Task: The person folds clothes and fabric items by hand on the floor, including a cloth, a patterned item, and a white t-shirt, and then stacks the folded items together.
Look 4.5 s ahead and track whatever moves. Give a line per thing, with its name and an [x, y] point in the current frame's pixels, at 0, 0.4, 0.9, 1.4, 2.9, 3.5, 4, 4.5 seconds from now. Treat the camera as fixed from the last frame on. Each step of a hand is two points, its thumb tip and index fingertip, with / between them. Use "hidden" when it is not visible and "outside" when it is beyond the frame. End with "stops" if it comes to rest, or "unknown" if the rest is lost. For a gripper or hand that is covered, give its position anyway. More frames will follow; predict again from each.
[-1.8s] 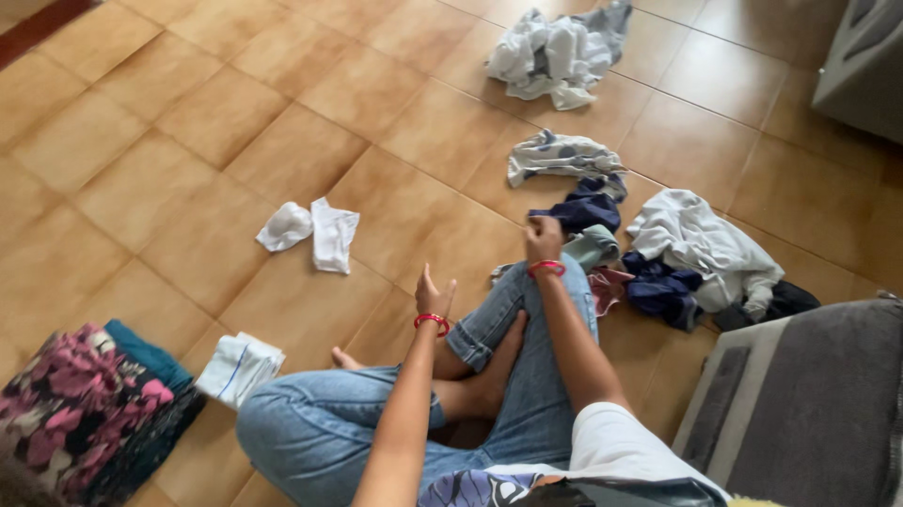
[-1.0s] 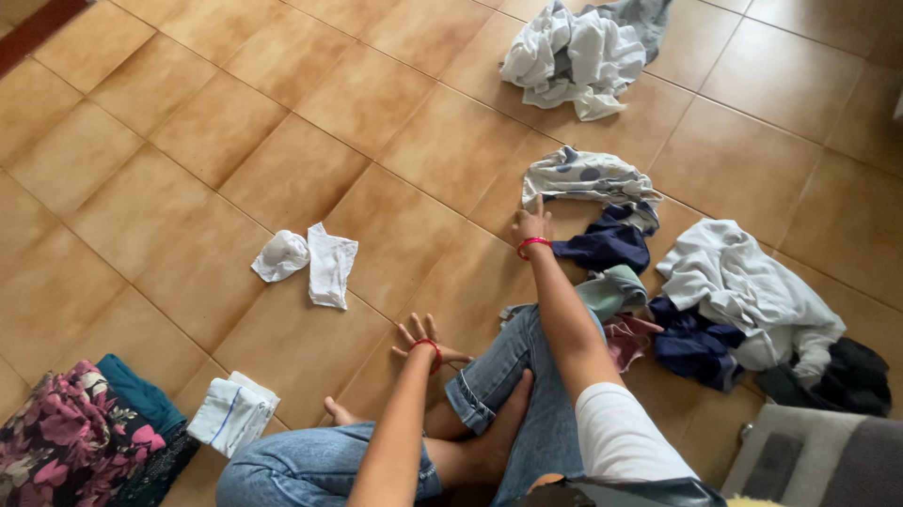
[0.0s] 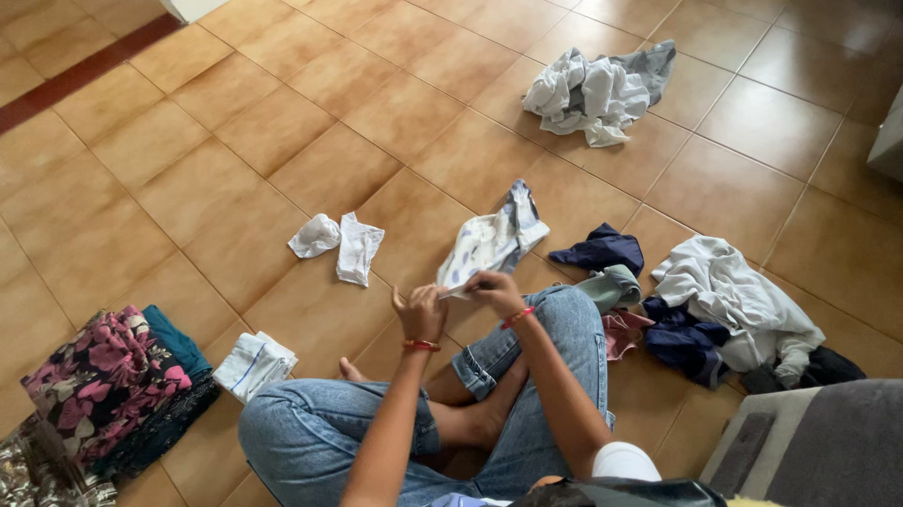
white cloth with blue circles: [491, 242] [442, 277] [406, 151] [413, 264] [406, 250] [424, 278] [415, 266] [422, 257]
left hand: [446, 295]/[445, 290] [345, 271]/[345, 268] [286, 244]/[293, 226] [354, 347]/[359, 345] [346, 311]/[348, 305] [348, 346]/[345, 341] [332, 293]/[326, 294] [363, 283]/[341, 267]
right hand: [471, 293]/[465, 286] [544, 203]/[548, 192] [552, 156]/[556, 140] [533, 271]/[529, 269] [499, 247]/[496, 243] [526, 268]/[525, 267] [502, 227]/[506, 215] [489, 239]/[513, 221]

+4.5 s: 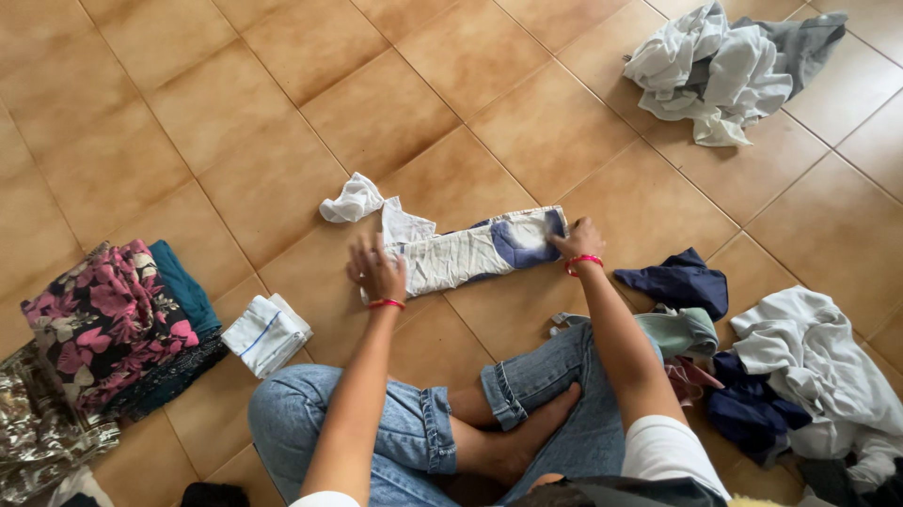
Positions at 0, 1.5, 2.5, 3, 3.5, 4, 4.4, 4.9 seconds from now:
white cloth with blue circles: [473, 251] [551, 253] [495, 254] [493, 253] [469, 252] [471, 251] [447, 276] [269, 249]
small white cloth: [405, 224] [416, 230] [359, 257] stops
left hand: [398, 257]/[376, 237] [435, 241]/[414, 218] [452, 251]/[441, 230] [464, 238]/[476, 238] [448, 242]/[478, 243] [458, 249]/[440, 246] [433, 273]/[420, 269] [252, 256]/[238, 249]
right hand: [549, 231]/[582, 215] [667, 249]/[675, 239] [532, 264]/[531, 239] [520, 254]/[523, 243] [473, 265]/[474, 237] [458, 278]/[475, 240] [470, 271]/[483, 244] [471, 285]/[485, 256]

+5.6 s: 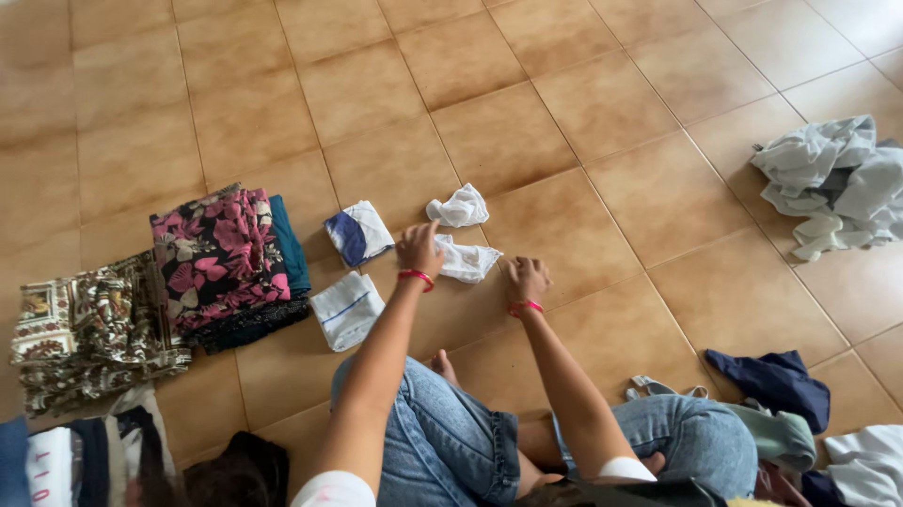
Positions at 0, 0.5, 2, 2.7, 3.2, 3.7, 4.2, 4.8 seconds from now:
small white cloth: [463, 259] [510, 272] [574, 302] [573, 312] [564, 331] [570, 332] [581, 311] [577, 316]
left hand: [442, 249]/[436, 220] [488, 253]/[472, 245] [528, 285]/[535, 282] [526, 300]/[533, 295] [538, 290]/[529, 289] [548, 302]/[543, 299] [587, 340]/[585, 337] [545, 294]/[566, 300]
right hand: [509, 261]/[517, 258] [547, 280]/[546, 281] [616, 311]/[614, 306] [613, 316]/[616, 312] [595, 352]/[575, 347] [583, 348]/[573, 322] [580, 339]/[581, 304] [582, 337]/[584, 301]

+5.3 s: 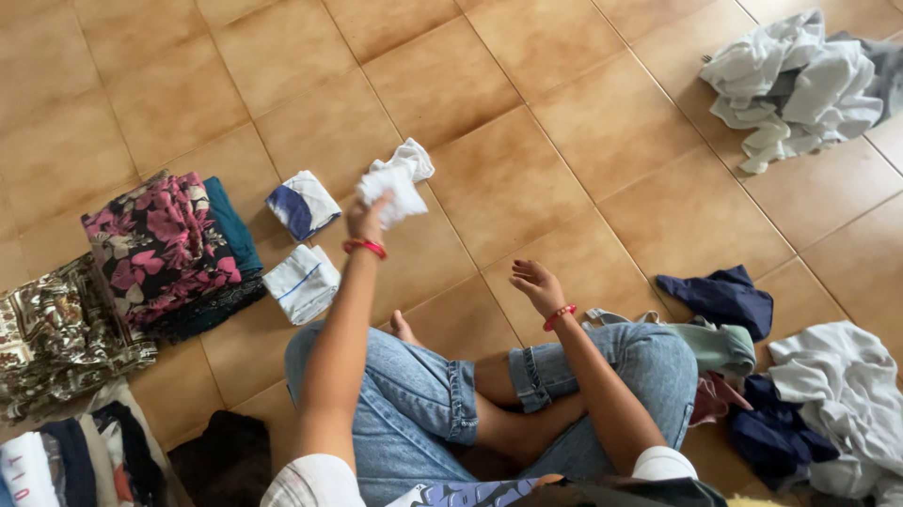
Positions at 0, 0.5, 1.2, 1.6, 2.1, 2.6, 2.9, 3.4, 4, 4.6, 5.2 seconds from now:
small white cloth: [392, 194] [281, 198] [288, 197] [299, 198] stops
small white cloth: [409, 158] [409, 158] [409, 158] [409, 158] [410, 167] [474, 272] [473, 269] [484, 279] [497, 259] [491, 255] [506, 266]
left hand: [389, 194]/[380, 189] [281, 201]/[269, 197] [335, 203]/[303, 182] [367, 202]/[344, 178] [411, 188]/[410, 176] [467, 274]/[476, 250] [467, 275]/[476, 253] [467, 284]/[487, 253] [452, 259]/[463, 240] [459, 253]/[461, 239] [475, 274]/[463, 243]

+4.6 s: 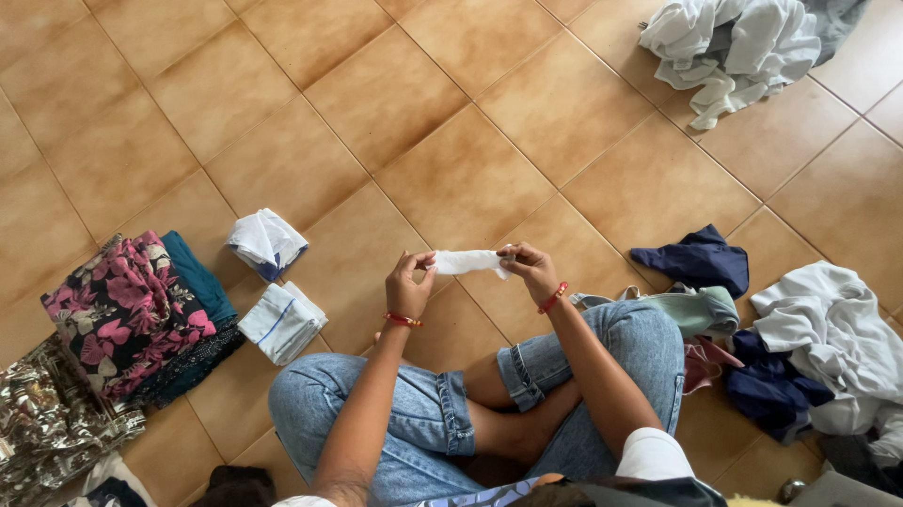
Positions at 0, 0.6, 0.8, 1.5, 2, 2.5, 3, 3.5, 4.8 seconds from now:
small white cloth: [467, 262] [486, 270] [468, 279] [472, 260] [464, 276] [470, 272] [457, 269] [482, 279] [219, 302]
left hand: [433, 268]/[432, 253] [456, 283]/[438, 255] [455, 279]/[436, 251] [445, 276]/[440, 251] [427, 269]/[432, 259] [466, 286]/[458, 282] [482, 303]/[469, 282] [424, 266]/[419, 257] [196, 320]/[199, 312]
right hand: [505, 261]/[504, 252] [493, 273]/[500, 267] [496, 274]/[498, 270] [504, 267]/[503, 250] [489, 287]/[486, 271] [492, 285]/[488, 262] [480, 284]/[465, 269] [489, 280]/[494, 273] [255, 242]/[256, 233]

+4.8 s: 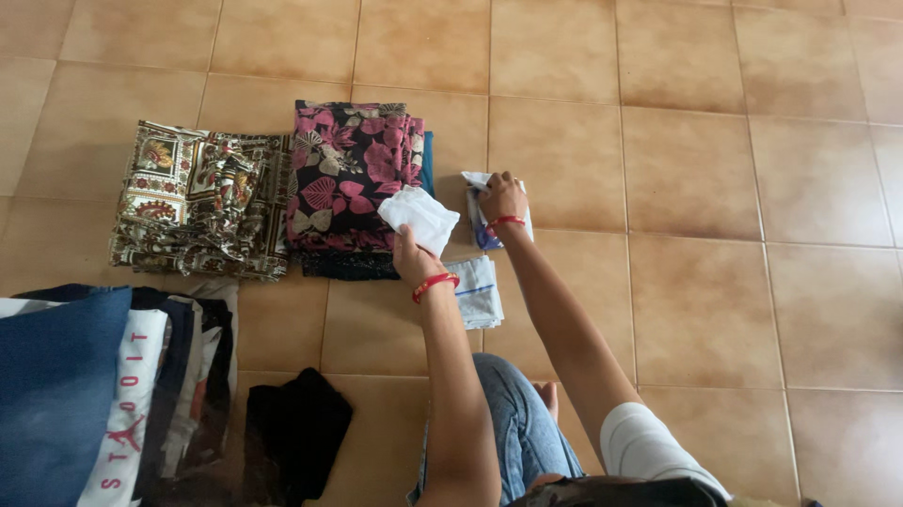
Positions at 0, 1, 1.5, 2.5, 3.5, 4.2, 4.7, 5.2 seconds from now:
small white cloth: [487, 186] [506, 205] [504, 205] [494, 211] hidden hidden hidden hidden
small white cloth: [420, 218] [432, 217] [433, 214] [525, 196] [496, 192] [502, 205] stops
left hand: [403, 225]/[403, 215] [410, 219]/[414, 207] [413, 218]/[415, 206] [442, 213]/[439, 203] [452, 212]/[455, 201] [577, 266]/[570, 256] [623, 388]/[625, 368] [674, 462]/[673, 408]
right hand: [484, 191]/[490, 184] [536, 202]/[531, 197] [521, 224]/[528, 207] [536, 193]/[544, 160] [469, 203]/[492, 178] [656, 461]/[677, 441] outside outside

